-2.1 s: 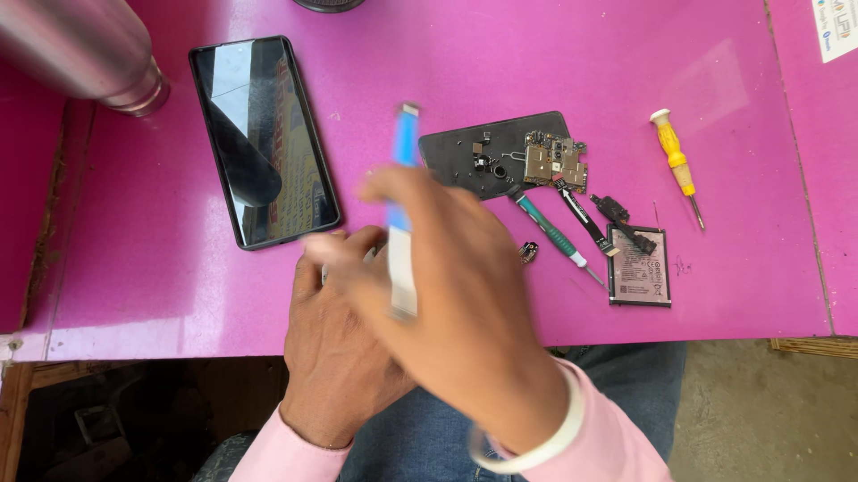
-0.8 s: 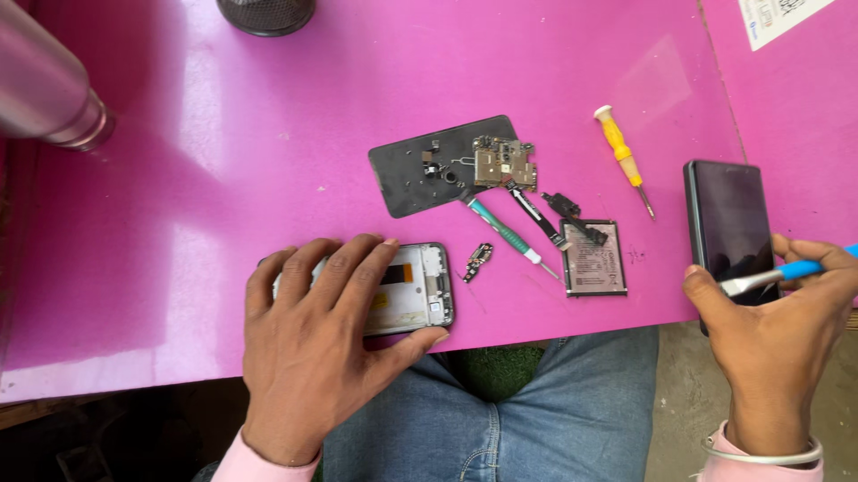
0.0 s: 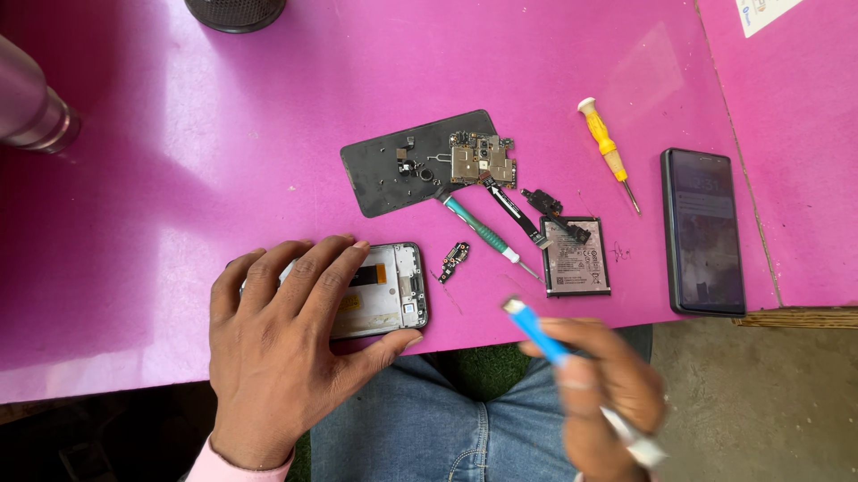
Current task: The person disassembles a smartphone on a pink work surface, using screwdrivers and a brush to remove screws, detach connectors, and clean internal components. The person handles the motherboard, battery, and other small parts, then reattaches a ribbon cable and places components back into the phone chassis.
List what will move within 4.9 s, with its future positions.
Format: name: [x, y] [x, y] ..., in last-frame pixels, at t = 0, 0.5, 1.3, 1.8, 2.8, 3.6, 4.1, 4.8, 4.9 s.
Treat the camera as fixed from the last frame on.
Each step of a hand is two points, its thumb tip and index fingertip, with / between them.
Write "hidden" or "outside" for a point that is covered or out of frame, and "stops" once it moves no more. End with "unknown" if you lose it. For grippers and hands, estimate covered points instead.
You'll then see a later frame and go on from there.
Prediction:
blue-handled brush: [570, 371] [501, 320] [496, 303] [534, 304] [517, 321] [569, 361] [493, 289] [533, 299] [509, 282]
open phone chassis: [335, 291] [333, 292] [340, 296] [347, 298] [360, 303] [413, 353] [345, 289] [352, 289] [352, 287]
left hand: [414, 332]/[357, 243] [413, 334]/[355, 246] [420, 334]/[366, 248] [429, 339]/[373, 252] [403, 389]/[204, 318] [323, 466]/[273, 277] [446, 351]/[358, 235] [441, 350]/[370, 221] [440, 349]/[370, 221]
right hand: [575, 370]/[559, 319] [453, 319]/[457, 314] [455, 296]/[452, 281] [489, 282]/[485, 260] [470, 297]/[502, 289] [522, 340]/[539, 320] [456, 272]/[477, 255] [482, 293]/[474, 280] [480, 285]/[473, 264]

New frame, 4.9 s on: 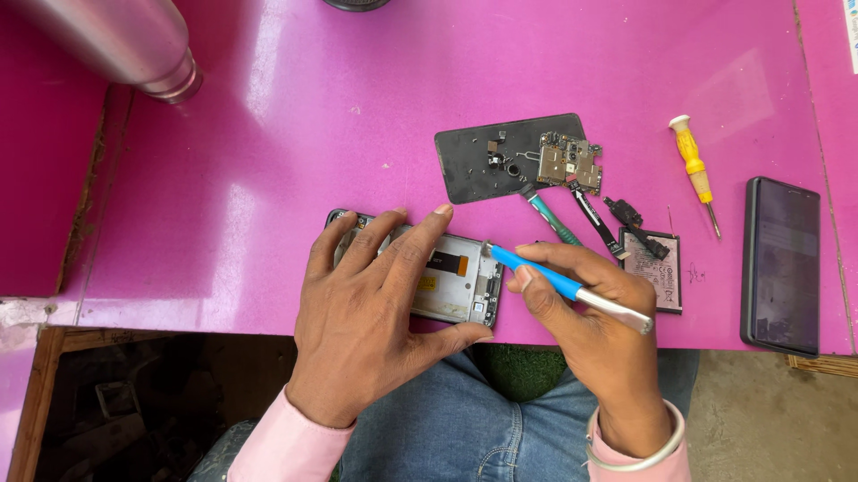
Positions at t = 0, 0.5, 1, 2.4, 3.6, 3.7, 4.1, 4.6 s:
blue-handled brush: [566, 287] [569, 309] [595, 331] [720, 264] stops
left hand: [489, 340]/[442, 206] [490, 339]/[443, 208] [491, 338]/[442, 206] [359, 465]/[365, 333] [399, 460]/[391, 326] [406, 451]/[392, 326] [407, 432]/[390, 321] [415, 424]/[392, 324]
right hand: [532, 286]/[527, 265] [530, 289]/[523, 279] [552, 306]/[550, 297] [637, 310]/[650, 304] [516, 336]/[556, 304] [561, 319]/[596, 298] [559, 299]/[586, 267] [513, 294]/[542, 245]

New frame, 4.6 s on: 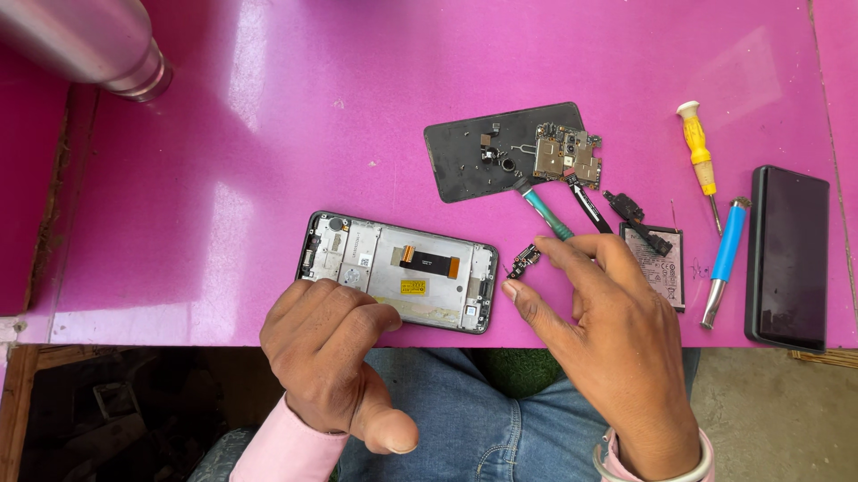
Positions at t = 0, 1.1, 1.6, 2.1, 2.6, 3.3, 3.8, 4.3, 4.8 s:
small charging port circuit board: [524, 261] [448, 306] [451, 313] [447, 330] [469, 312] [482, 301] [482, 308] stops
left hand: [409, 440]/[386, 328] [443, 320]/[431, 313] [448, 331]/[434, 322] [443, 347]/[440, 330] [449, 342]/[447, 324] [473, 367]/[463, 299] [471, 360]/[467, 299] stops
right hand: [511, 293]/[540, 241] [440, 344]/[491, 312] [444, 351]/[523, 282] [438, 370]/[538, 317] [458, 346]/[558, 249] [478, 333]/[542, 227] [474, 341]/[538, 229] stops

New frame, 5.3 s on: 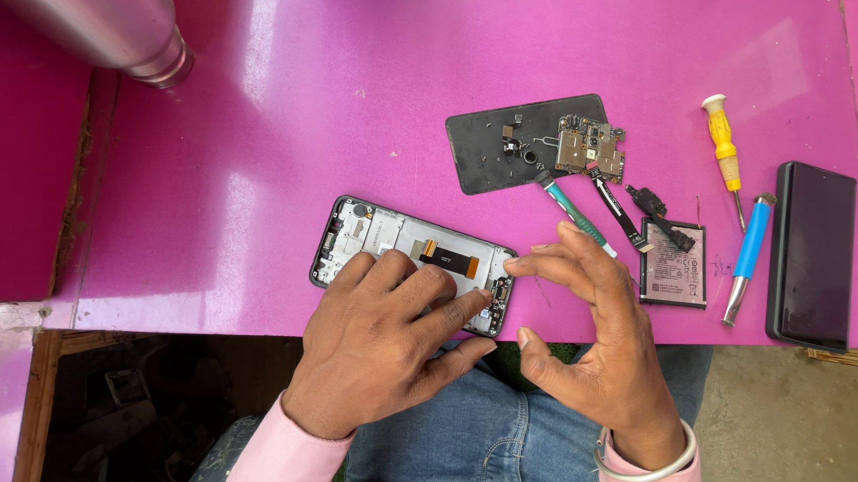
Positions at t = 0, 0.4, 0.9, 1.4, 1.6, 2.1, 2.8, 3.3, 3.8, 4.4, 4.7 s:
black plastic speaker module: [673, 233] [673, 233] [673, 233] [673, 233] [673, 233] [673, 233] [673, 233] [673, 233] [673, 233] [667, 230] [683, 210]
left hand: [491, 354]/[482, 296] [490, 353]/[483, 301] [489, 354]/[487, 298] [487, 353]/[485, 303] [488, 354]/[486, 304] [486, 351]/[485, 303] [485, 350]/[484, 292] [485, 347]/[485, 290] [482, 346]/[484, 286] [485, 347]/[484, 293] [487, 340]/[490, 267]
right hand: [517, 336]/[564, 225] [495, 343]/[522, 256] [502, 345]/[506, 308] [504, 345]/[506, 311] [503, 352]/[505, 326] [506, 357]/[499, 331] [488, 361]/[536, 255] [487, 359]/[505, 294] [538, 335]/[584, 280] [670, 251]/[739, 223] [709, 238]/[766, 222]

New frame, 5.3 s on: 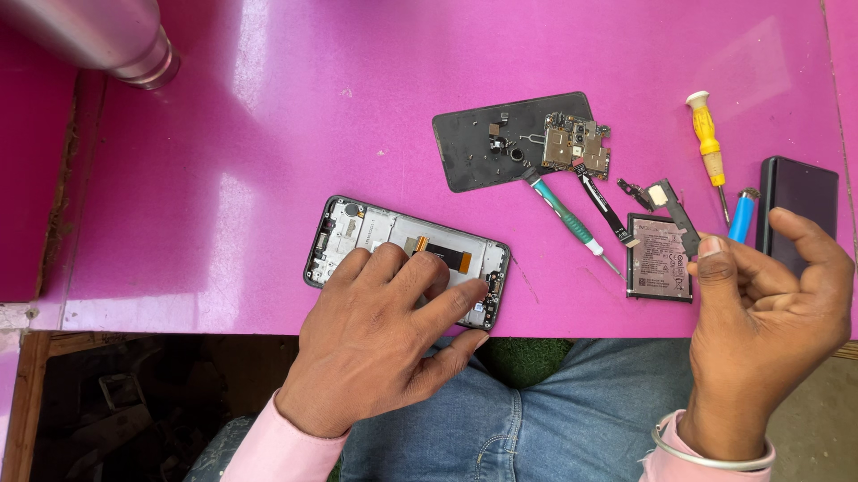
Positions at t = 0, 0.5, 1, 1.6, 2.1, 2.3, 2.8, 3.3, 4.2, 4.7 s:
black plastic speaker module: [676, 214] [647, 236] [522, 282] [494, 295] [505, 317] [504, 303] [508, 282] [496, 287] [515, 310] [493, 304]
left hand: [480, 343]/[473, 290] [483, 343]/[474, 286] [499, 361]/[475, 253] [479, 330]/[468, 240] [465, 331]/[463, 304] [471, 347]/[469, 322] [477, 347]/[480, 251] [476, 342]/[485, 242] [486, 357]/[477, 284] [473, 356]/[466, 320]
right hand: [707, 249]/[773, 228] [686, 261]/[748, 238] [569, 328]/[632, 287] [532, 349]/[591, 311] [543, 340]/[612, 297] [552, 320]/[599, 270] [545, 276]/[556, 244] [520, 273]/[520, 241] [559, 302]/[556, 270] [525, 302]/[520, 264]

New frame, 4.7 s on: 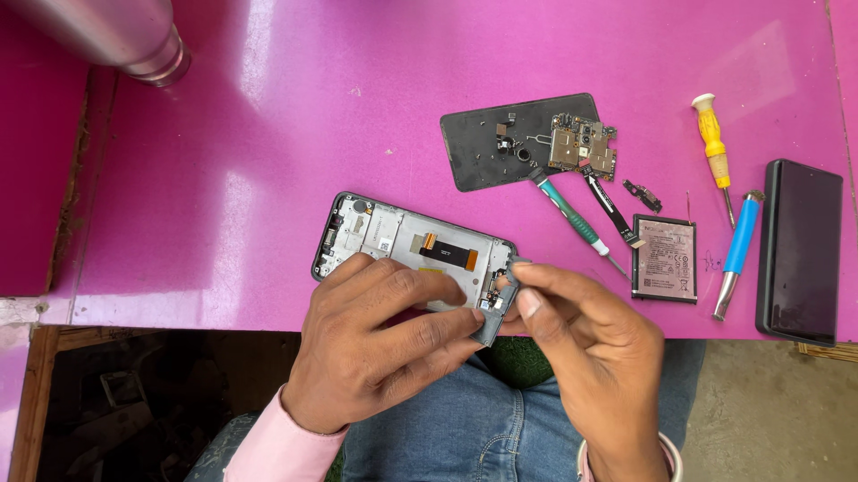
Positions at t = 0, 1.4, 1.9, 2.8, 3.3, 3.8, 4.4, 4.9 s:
open phone chassis: [414, 258] [415, 260] [412, 259] [414, 256] [405, 267] [408, 278] [409, 264] [410, 262]
black plastic speaker module: [499, 303] [497, 286] [493, 284] [567, 267] [519, 248] [583, 248] [579, 274] [559, 291]
left hand: [478, 355]/[472, 319] [493, 351]/[475, 289] [461, 342]/[464, 294] [485, 342]/[469, 309] [481, 362]/[461, 328] [470, 366]/[432, 341] [473, 346]/[454, 321] [477, 346]/[458, 318]
right hand: [529, 302]/[525, 264] [517, 294]/[513, 267] [485, 341]/[507, 256] [607, 278]/[604, 257] [571, 262]/[554, 236] [643, 266]/[617, 240] [645, 279]/[614, 261] [622, 292]/[597, 261]

